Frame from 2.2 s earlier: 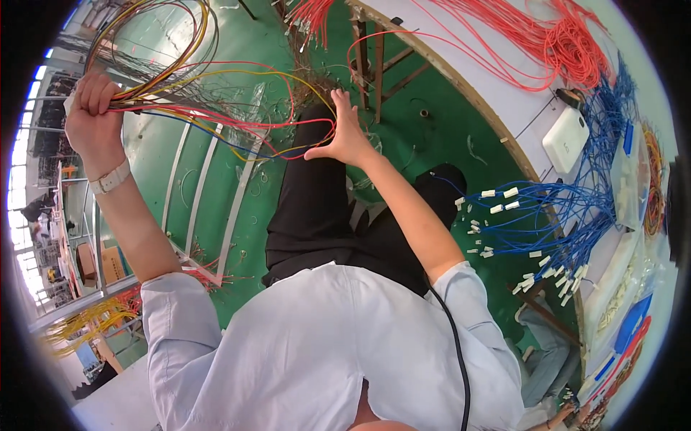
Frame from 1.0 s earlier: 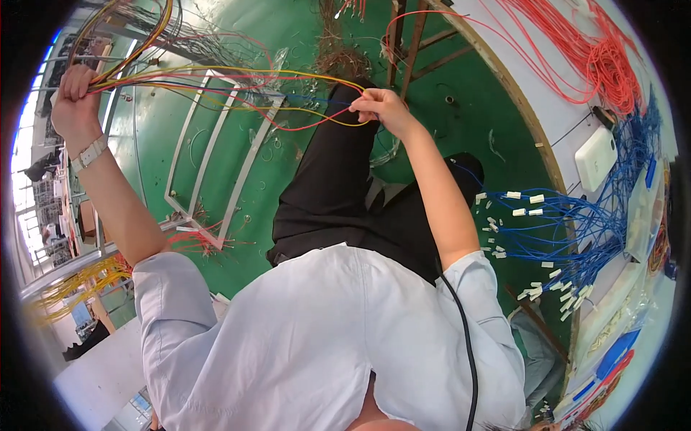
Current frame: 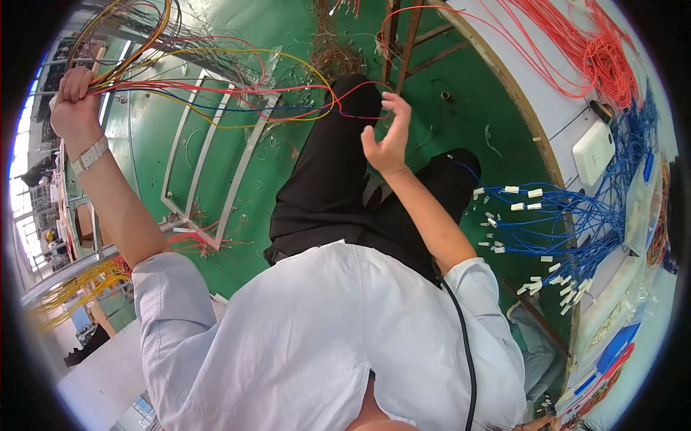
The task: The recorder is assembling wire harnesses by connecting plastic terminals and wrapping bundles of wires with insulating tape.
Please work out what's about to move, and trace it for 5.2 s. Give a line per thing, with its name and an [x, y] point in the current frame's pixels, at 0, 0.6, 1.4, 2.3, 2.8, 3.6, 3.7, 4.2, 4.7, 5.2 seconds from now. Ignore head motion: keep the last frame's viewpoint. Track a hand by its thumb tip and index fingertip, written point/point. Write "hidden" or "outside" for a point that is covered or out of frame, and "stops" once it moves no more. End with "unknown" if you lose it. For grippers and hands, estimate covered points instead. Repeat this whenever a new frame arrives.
multicolored wire harness with white connectors: [162, 80] [155, 75] [152, 69] [317, 62] [392, 130] [284, 60] [276, 59] [250, 45] [264, 50] [319, 46]
left hand: [67, 79]/[63, 93] [60, 71]/[55, 90] [61, 62]/[56, 79] [165, 10]/[163, 22] [376, 87]/[382, 96] [236, 32]/[239, 36] [223, 29]/[226, 32] [190, 19]/[182, 31] [217, 16]/[214, 22] [269, 19]/[279, 15]
right hand: [370, 124]/[383, 99] [302, 150]/[307, 123] [287, 133]/[317, 81] [476, 121]/[476, 141] [374, 84]/[377, 97] [347, 93]/[350, 90] [363, 91]/[364, 89] [337, 115]/[344, 86] [319, 136]/[326, 139] [288, 100]/[291, 107]

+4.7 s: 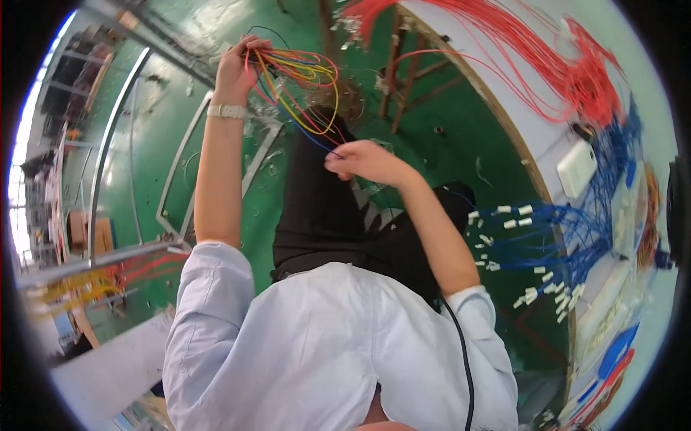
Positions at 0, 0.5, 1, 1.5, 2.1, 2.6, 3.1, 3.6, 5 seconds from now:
multicolored wire harness with white connectors: [292, 75] [340, 78] [359, 93] [362, 122] [372, 153] [371, 179] [367, 177] [370, 188] [532, 109]
left hand: [249, 36]/[247, 41] [296, 47]/[306, 45] [328, 76]/[340, 81] [345, 116]/[350, 125] [373, 132]/[378, 139] [379, 145]/[385, 147] [356, 142]/[357, 145] [356, 146]/[361, 151] [593, 39]/[583, 46]
right hand: [334, 161]/[339, 166] [310, 125]/[310, 132] [333, 138]/[340, 128] [349, 166]/[367, 173] [444, 172]/[426, 186] [370, 176]/[363, 164] [373, 149]/[375, 146] [374, 154]/[370, 159] [514, 103]/[518, 85]

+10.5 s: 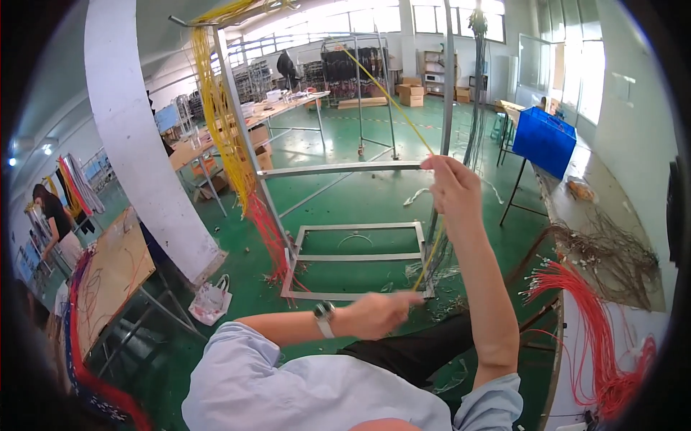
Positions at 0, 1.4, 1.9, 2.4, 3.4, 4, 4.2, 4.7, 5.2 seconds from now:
yellow and gray wire bunch: [434, 205] outside [264, 91] [452, 240] [511, 328] [516, 357] [517, 365] [473, 364] [483, 363]
left hand: [398, 315]/[410, 303] outside [96, 112]/[91, 114] [387, 287]/[403, 284] [489, 353]/[488, 360] [467, 370]/[454, 390] [470, 376]/[463, 396] [479, 371]/[482, 376] [476, 369]/[476, 378]
right hand: [432, 156]/[420, 164] [461, 143]/[469, 158] [385, 106]/[396, 118] [469, 135]/[464, 143] [533, 339]/[526, 334] [515, 379]/[510, 376] [505, 378]/[507, 372] [476, 382]/[485, 385] [480, 382]/[483, 384]

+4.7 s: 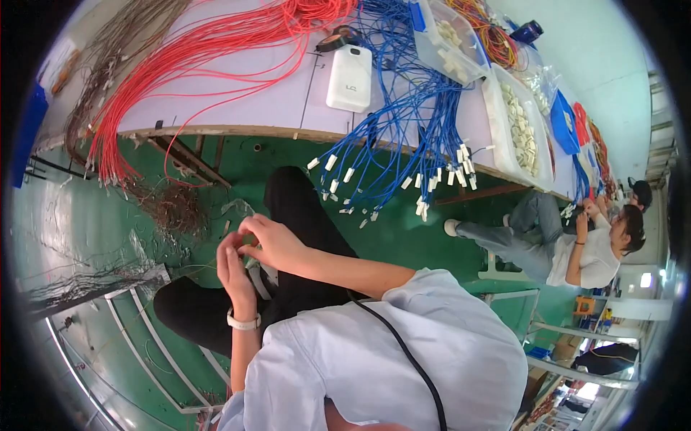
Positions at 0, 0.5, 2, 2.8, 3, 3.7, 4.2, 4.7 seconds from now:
yellow and gray wire bunch: [221, 262] [217, 245] [168, 267] [190, 273] [183, 267] [177, 273] [186, 264] [171, 261]
black insulating tape roll: [330, 43] [330, 43] [307, 106] [234, 301] [237, 301] [193, 284] [221, 286] [199, 307]
left hand: [229, 247]/[235, 234] [227, 252]/[239, 243] [198, 284]/[210, 296] [219, 325]/[231, 340] [217, 320]/[229, 335] [202, 303]/[216, 304] [203, 303]/[207, 305] [205, 310]/[212, 313]
right hand: [244, 250]/[246, 233] [244, 243]/[245, 238] [292, 115]/[292, 120] [238, 317]/[218, 311] [241, 316]/[219, 309] [230, 293]/[212, 273] [221, 303]/[196, 290] [230, 292]/[214, 279]

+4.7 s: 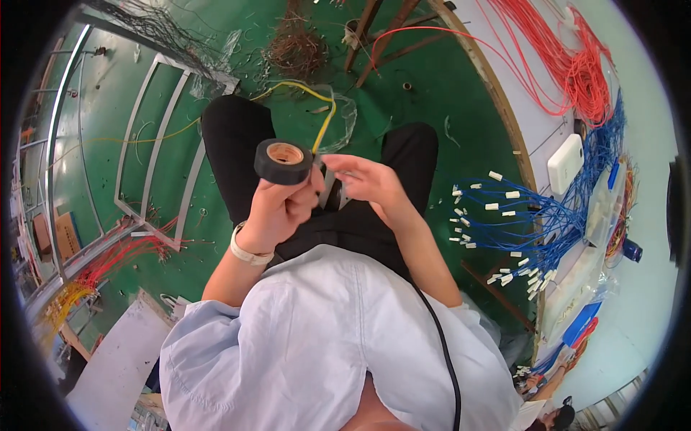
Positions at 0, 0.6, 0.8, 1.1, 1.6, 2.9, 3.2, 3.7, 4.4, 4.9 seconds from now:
yellow and gray wire bunch: [324, 99] [343, 114] [345, 167] [356, 157] [251, 187] [393, 210] [336, 184] [246, 174] [252, 112] [233, 185]
black insulating tape roll: [283, 162] [456, 135] [501, 133] [567, 135] [561, 120] stops
left hand: [302, 175]/[307, 186] [306, 213]/[308, 211] [266, 223]/[282, 213] [287, 244]/[305, 245] [60, 313]/[58, 314] [291, 67]/[296, 69] [387, 235]/[399, 269] [113, 156]/[116, 161] [275, 64]/[286, 71] [191, 234]/[184, 207]
right hand: [350, 188]/[331, 156] [328, 214]/[337, 205] [415, 274]/[426, 278] [558, 115]/[566, 110] [295, 162]/[295, 157] [420, 215]/[410, 207] [324, 130]/[314, 145] [420, 162]/[418, 168] [435, 237]/[433, 245] [273, 96]/[286, 74]

